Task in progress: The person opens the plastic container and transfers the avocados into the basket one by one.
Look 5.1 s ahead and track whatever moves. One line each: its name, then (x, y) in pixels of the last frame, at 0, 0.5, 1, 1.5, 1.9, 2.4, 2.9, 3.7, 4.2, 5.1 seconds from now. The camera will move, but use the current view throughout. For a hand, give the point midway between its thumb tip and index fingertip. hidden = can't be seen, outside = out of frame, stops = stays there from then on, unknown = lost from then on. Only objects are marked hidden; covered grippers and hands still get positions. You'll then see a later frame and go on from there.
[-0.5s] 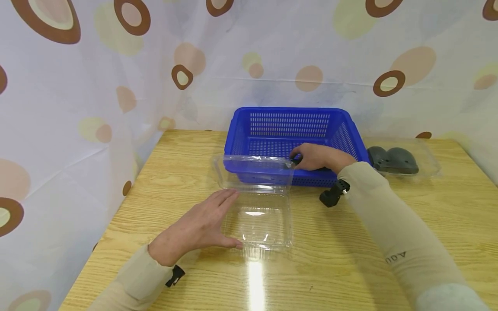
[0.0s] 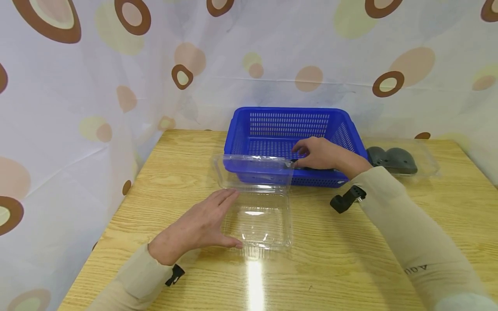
clear plastic clamshell container: (255, 205) (255, 205) (255, 205) (255, 205) (255, 205) (253, 205) (247, 205) (218, 207) (200, 206) (192, 200)
right hand: (297, 158) (301, 159) (306, 174) (295, 206) (276, 217) unknown

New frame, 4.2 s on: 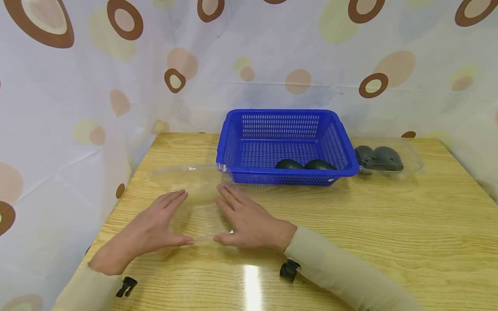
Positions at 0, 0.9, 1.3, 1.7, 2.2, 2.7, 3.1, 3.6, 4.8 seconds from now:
clear plastic clamshell container: (195, 207) (187, 201) (186, 199) stops
left hand: (199, 213) (186, 207) (186, 206) (189, 204) (202, 203) (231, 205) (255, 205) (285, 201) (359, 200)
right hand: (222, 213) (209, 203) (210, 201) (219, 200) (244, 205) (284, 193) (309, 190) (333, 186) (385, 174)

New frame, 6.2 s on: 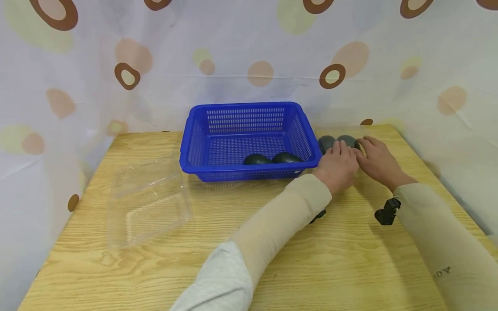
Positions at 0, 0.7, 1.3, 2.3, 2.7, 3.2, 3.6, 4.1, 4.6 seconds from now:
clear plastic clamshell container: (346, 148) (350, 151) (353, 159) (352, 175) (348, 180) (342, 184) (342, 187) (341, 192) (327, 199)
dark green avocado: (348, 144) (353, 150) (357, 160) (357, 177) (352, 182) (346, 186) (347, 190) (346, 194) (332, 200)
dark green avocado: (327, 144) (332, 149) (335, 157) (334, 174) (329, 179) (324, 183) (323, 186) (321, 191) (308, 198)
left hand: (355, 159) (354, 174) (354, 182) (354, 204) (349, 208) (342, 213) (342, 217) (340, 222) (327, 216)
right hand: (356, 145) (364, 151) (369, 159) (376, 181) (369, 184) (365, 190) (366, 196) (367, 200) (347, 195)

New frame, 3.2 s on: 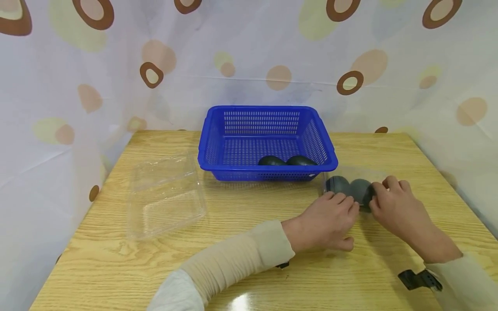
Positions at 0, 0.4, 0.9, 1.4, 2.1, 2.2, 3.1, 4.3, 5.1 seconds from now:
clear plastic clamshell container: (358, 189) (358, 192) (357, 196) (342, 202) (308, 203) (304, 203) (272, 205) (265, 207) (267, 206)
dark green avocado: (362, 192) (362, 195) (361, 199) (346, 204) (314, 205) (310, 205) (278, 207) stops
dark green avocado: (338, 187) (338, 190) (336, 195) (322, 201) (291, 203) (287, 204) (255, 207) (246, 208) (248, 206)
left hand: (356, 219) (355, 223) (354, 227) (340, 220) (309, 218) (305, 219) (275, 220) (269, 221) (277, 216)
right hand: (380, 196) (382, 203) (382, 207) (361, 201) (328, 201) (324, 201) (291, 200) (286, 207) (307, 205)

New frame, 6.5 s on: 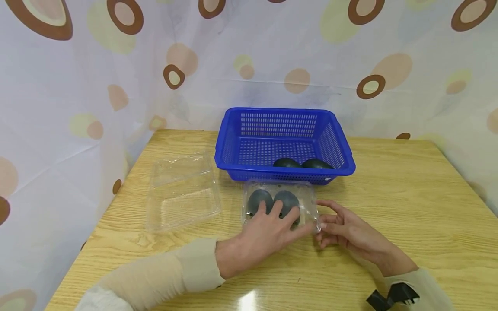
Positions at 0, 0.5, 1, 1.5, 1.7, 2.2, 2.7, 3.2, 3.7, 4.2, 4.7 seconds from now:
left hand: (298, 220) (282, 219) (284, 218) (284, 220) (285, 217) (279, 193) (274, 180) (267, 172) (268, 192) (265, 219) (265, 217)
right hand: (319, 210) (322, 207) (321, 209) (318, 208) (317, 209) (316, 209) (318, 210) (316, 215) (314, 218) (312, 220) (309, 206)

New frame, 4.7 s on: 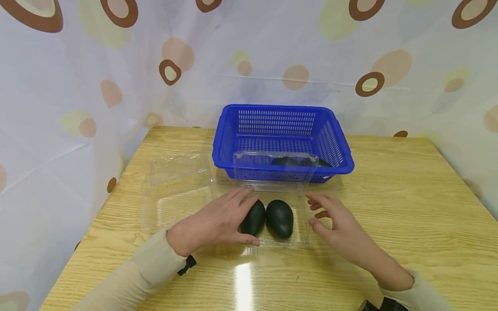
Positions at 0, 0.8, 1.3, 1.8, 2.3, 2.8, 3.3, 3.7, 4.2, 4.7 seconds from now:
dark green avocado: (279, 219) (279, 217) (280, 217) (280, 216) (288, 211) (308, 209) (322, 203) (336, 189) (345, 162) (334, 152)
right hand: (308, 205) (278, 211) (278, 211) (278, 211) (285, 206) (300, 202) (313, 194) (325, 182) (334, 154) (323, 145)

